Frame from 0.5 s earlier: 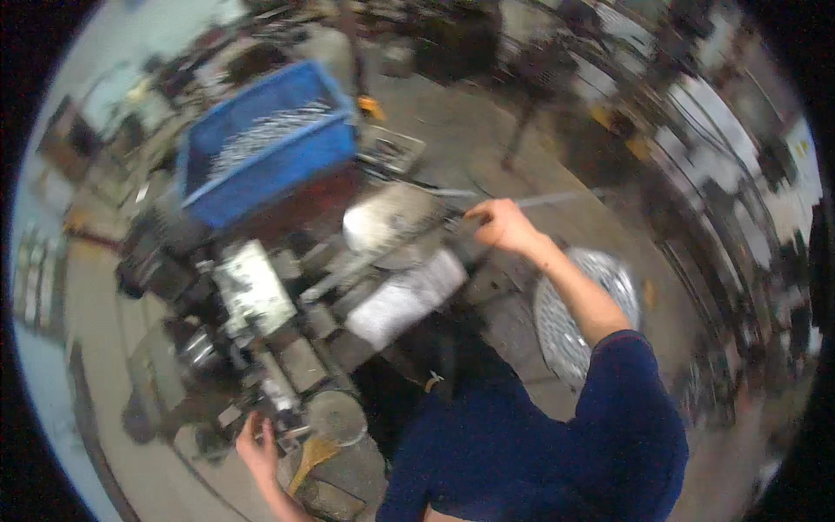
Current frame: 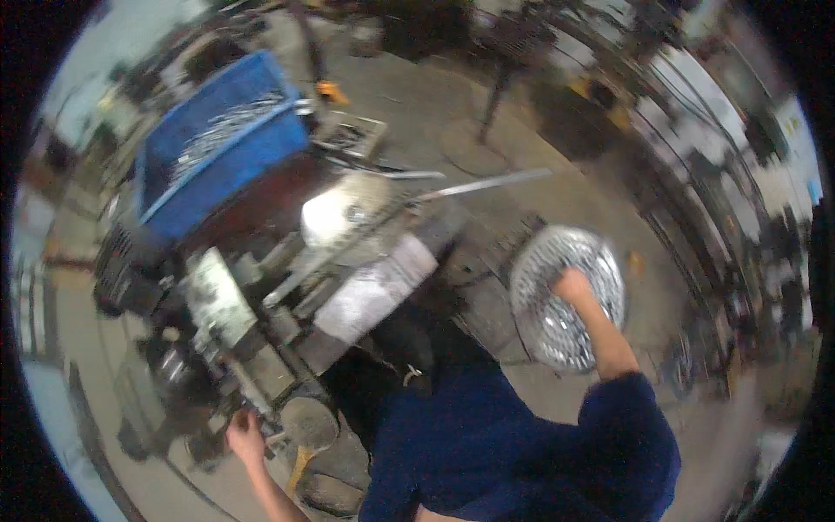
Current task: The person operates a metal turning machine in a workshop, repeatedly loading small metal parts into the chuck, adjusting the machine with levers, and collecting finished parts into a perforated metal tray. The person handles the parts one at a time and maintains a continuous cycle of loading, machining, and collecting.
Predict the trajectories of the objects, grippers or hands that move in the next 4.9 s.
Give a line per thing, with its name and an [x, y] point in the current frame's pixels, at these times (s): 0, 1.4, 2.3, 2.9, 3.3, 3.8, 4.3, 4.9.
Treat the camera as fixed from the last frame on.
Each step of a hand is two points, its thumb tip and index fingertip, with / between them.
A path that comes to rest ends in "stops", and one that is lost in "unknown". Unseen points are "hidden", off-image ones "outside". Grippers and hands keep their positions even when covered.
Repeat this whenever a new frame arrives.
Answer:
long curved steel clamping lever: hidden outside [230, 504] outside [220, 520] stops
straight steel feed lever on a round disc: [483, 184] [483, 184] [483, 184] [483, 184] [501, 195] [497, 186] [472, 279] [496, 223]
sliding steel tool block: [219, 298] [219, 298] [219, 298] [219, 298] [219, 298] [237, 285] [215, 308] [220, 303]
small metal part: hidden [277, 388] [200, 332] [201, 338] [193, 346] stops
left hand: [252, 414]/[248, 413] [278, 392]/[286, 393] outside [222, 519]/[217, 521] [274, 446]/[265, 439] [229, 459]/[231, 459] [215, 446]/[222, 446] [218, 446]/[224, 444]
right hand: [558, 287]/[563, 284] [310, 396]/[286, 398] [211, 343]/[209, 338] [220, 348]/[206, 342] [391, 238]/[379, 224] [518, 197]/[521, 187] [498, 318]/[498, 313] [524, 239]/[525, 225]

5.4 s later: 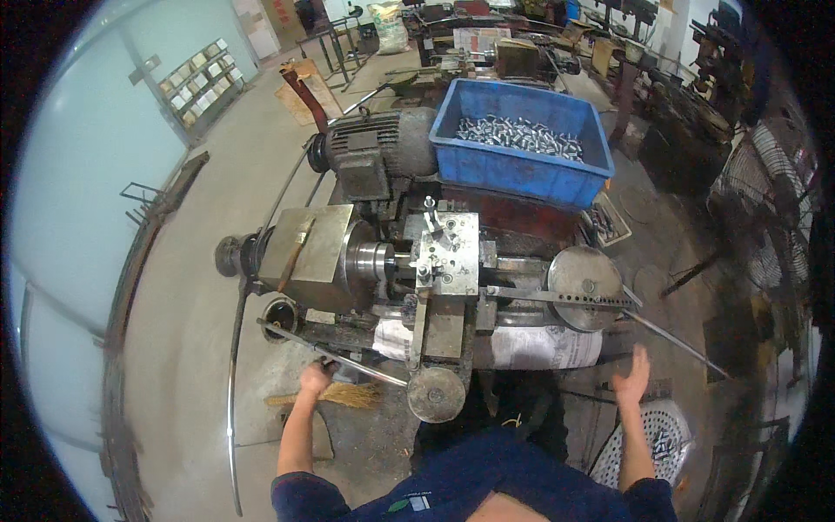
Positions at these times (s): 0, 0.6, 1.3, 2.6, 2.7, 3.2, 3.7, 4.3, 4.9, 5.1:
long curved steel clamping lever: [234, 371] [234, 371] [234, 379] hidden hidden [265, 359] [265, 359] [265, 359] [257, 384] [260, 377]
small metal part: [399, 260] [399, 260] [387, 263] [679, 431] [665, 446] hidden hidden hidden hidden hidden
small metal part: hidden hidden hidden hidden hidden hidden [444, 352] [437, 355] [402, 262] [402, 262]
left hand: [331, 363]/[319, 363] [347, 373]/[335, 371] [231, 406]/[235, 415] [366, 339]/[363, 335] [365, 337]/[361, 333] [361, 339]/[358, 335] [435, 336]/[445, 345] [421, 357]/[418, 353] [281, 428]/[271, 432] [279, 425]/[269, 428]
right hand: [621, 374]/[637, 347] [603, 363]/[605, 347] [400, 278]/[402, 268] [674, 428]/[678, 426] [665, 443]/[667, 444] [641, 431]/[647, 431] [511, 380]/[501, 366] [465, 378]/[453, 361] [414, 277]/[413, 269] [412, 275]/[409, 269]

